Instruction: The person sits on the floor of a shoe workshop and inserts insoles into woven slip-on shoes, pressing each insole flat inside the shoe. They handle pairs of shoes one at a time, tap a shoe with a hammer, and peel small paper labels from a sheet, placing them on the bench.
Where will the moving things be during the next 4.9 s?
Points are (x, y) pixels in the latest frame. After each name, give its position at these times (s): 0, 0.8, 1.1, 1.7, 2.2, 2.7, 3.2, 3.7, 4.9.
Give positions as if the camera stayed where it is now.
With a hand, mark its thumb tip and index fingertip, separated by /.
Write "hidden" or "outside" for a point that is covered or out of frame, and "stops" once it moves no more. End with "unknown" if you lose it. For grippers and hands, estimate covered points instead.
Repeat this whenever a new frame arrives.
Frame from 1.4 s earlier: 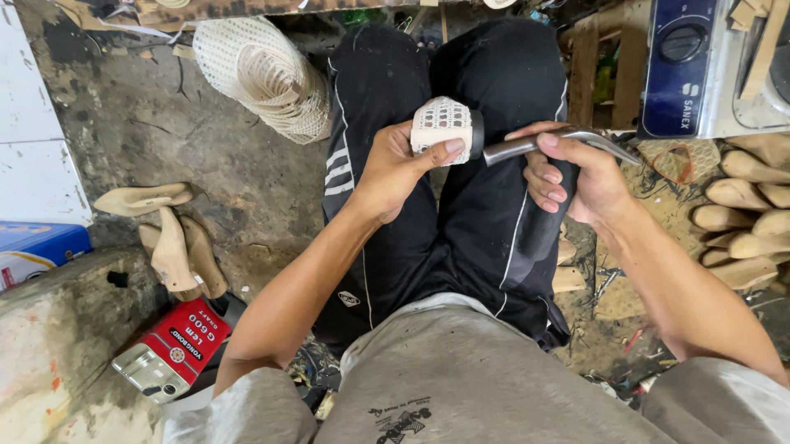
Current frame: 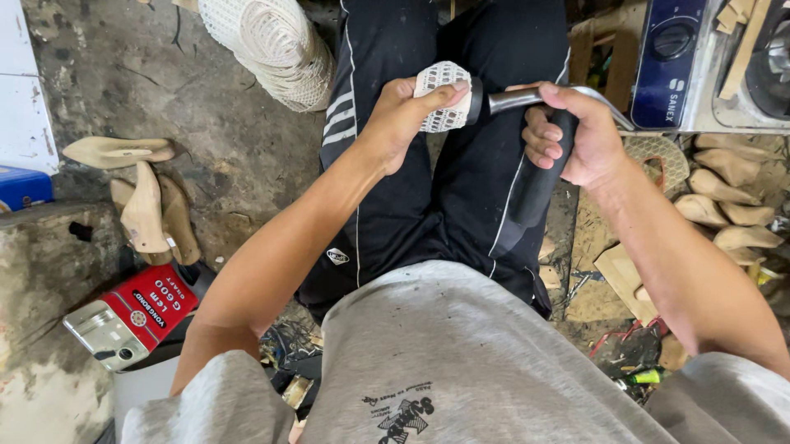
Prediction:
cream woven slip-on shoe: (446, 96) (451, 106) (450, 110) (448, 103) (468, 89) (458, 99) (480, 75) (440, 92) outside
black-handled hammer: (551, 142) (552, 153) (552, 156) (550, 143) (576, 149) (555, 160) (567, 142) (537, 189) (525, 248)
left hand: (455, 89)/(465, 89) (463, 108)/(469, 113) (467, 116)/(471, 115) (462, 109)/(467, 102) (467, 93)/(476, 88) (529, 77)/(464, 87) outside (377, 71)/(427, 42) outside
right hand: (550, 88)/(511, 96) (551, 102)/(510, 109) (539, 108)/(506, 117) (535, 96)/(515, 110) (542, 128)/(543, 96) (475, 152)/(559, 36) (477, 142)/(531, 48) (467, 162)/(508, 94) (511, 152)/(550, 78)

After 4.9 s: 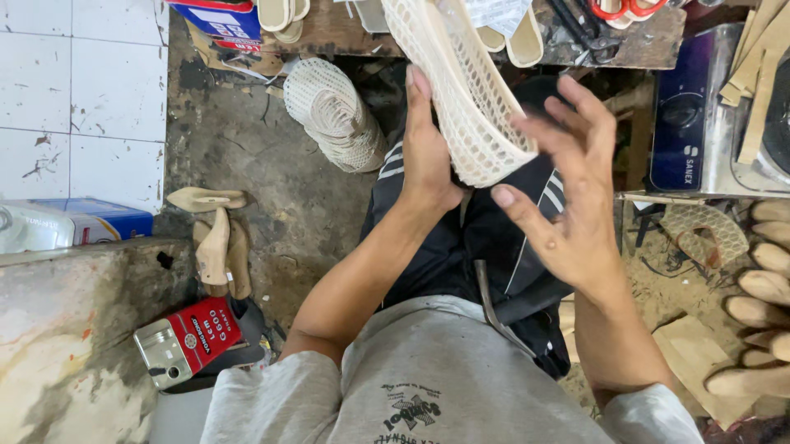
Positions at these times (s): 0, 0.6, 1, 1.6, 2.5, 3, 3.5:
cream woven slip-on shoe: (459, 86) (462, 93) (469, 103) (481, 99) hidden hidden hidden
small sheet of paper labels: (491, 15) (491, 15) (491, 15) (491, 15) outside outside outside
left hand: (413, 77)/(444, 50) (397, 86)/(500, 75) (392, 64)/(495, 44) (413, 61)/(481, 34) (449, 22)/(425, 7) (464, 23)/outside (466, 25)/outside
right hand: (500, 193)/(523, 138) (453, 251)/(521, 162) (458, 237)/(481, 171) (474, 223)/(510, 202) unknown

